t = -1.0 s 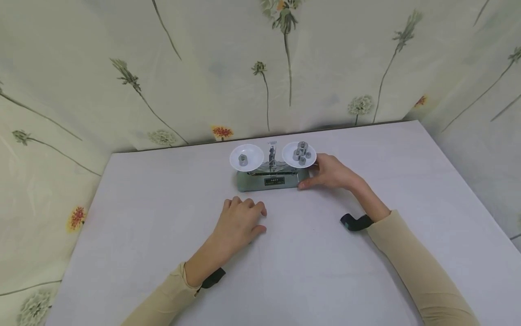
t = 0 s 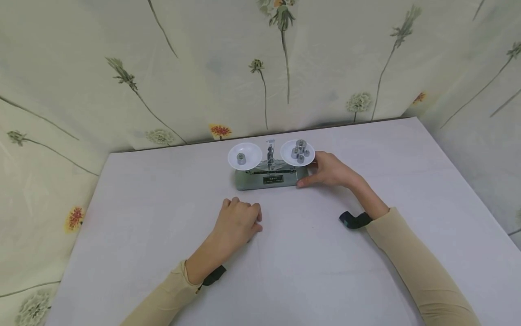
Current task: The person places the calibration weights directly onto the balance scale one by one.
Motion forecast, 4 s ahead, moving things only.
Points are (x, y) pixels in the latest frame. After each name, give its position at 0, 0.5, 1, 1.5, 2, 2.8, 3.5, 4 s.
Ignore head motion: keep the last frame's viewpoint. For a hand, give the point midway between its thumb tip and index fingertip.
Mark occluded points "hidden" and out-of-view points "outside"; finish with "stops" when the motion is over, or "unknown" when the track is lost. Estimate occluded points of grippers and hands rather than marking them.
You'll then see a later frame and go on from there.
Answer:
left hand: (269, 223) (270, 220) (270, 209) (268, 200) (261, 185) (258, 167) stops

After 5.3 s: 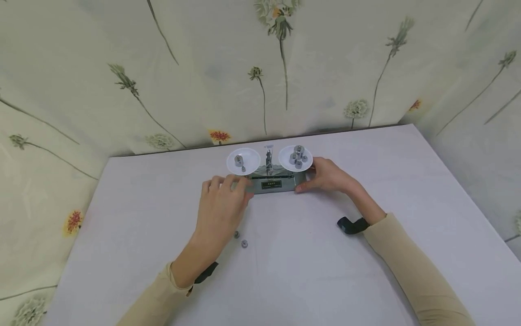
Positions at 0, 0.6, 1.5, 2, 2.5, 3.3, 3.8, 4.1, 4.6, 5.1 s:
left hand: (260, 190) (257, 203) (253, 213) (252, 218) (250, 226) (246, 225) (244, 226) (241, 225) (248, 222) (252, 218)

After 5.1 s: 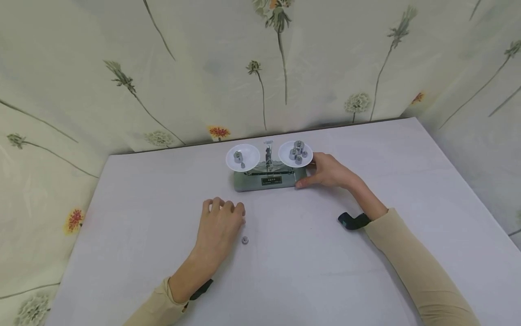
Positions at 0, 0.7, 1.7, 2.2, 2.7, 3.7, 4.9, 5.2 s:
small silver calibration weight: hidden hidden (236, 187) (235, 182) (231, 169) (233, 164) hidden hidden
left hand: (252, 215) (254, 203) (250, 188) (249, 183) (246, 169) (247, 165) stops

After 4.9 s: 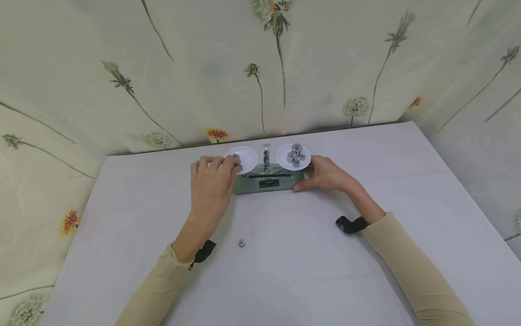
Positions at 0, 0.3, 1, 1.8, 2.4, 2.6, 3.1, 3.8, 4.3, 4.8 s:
left hand: (248, 166) (248, 166) (248, 167) (250, 172) (252, 181) (253, 185) (256, 192) (259, 200) (261, 209) (262, 217)

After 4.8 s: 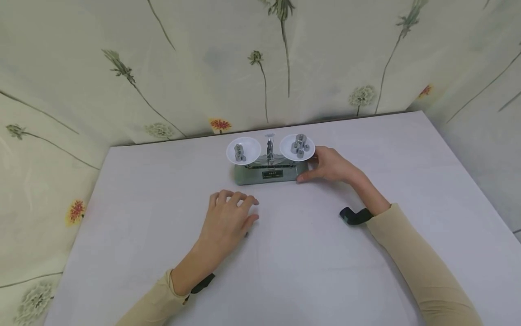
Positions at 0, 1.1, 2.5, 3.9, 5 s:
small silver calibration weight: (247, 235) (247, 235) hidden hidden (245, 182)
left hand: (266, 210) (261, 225) (250, 219) (258, 198) (256, 183)

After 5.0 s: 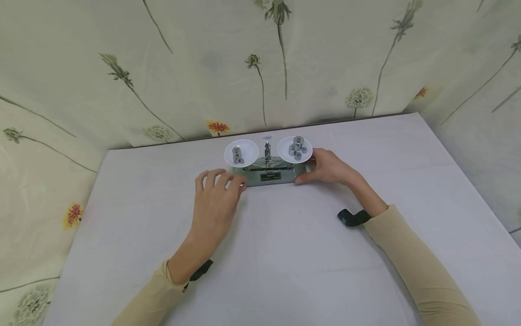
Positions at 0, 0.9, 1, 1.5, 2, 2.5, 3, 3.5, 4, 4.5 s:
small silver calibration weight: (243, 185) (244, 170) (244, 168) (246, 164) (246, 160) stops
left hand: (254, 185) (257, 169) (257, 168) (259, 163) (258, 160) (258, 158) (258, 157) (258, 157) (254, 157) (244, 159)

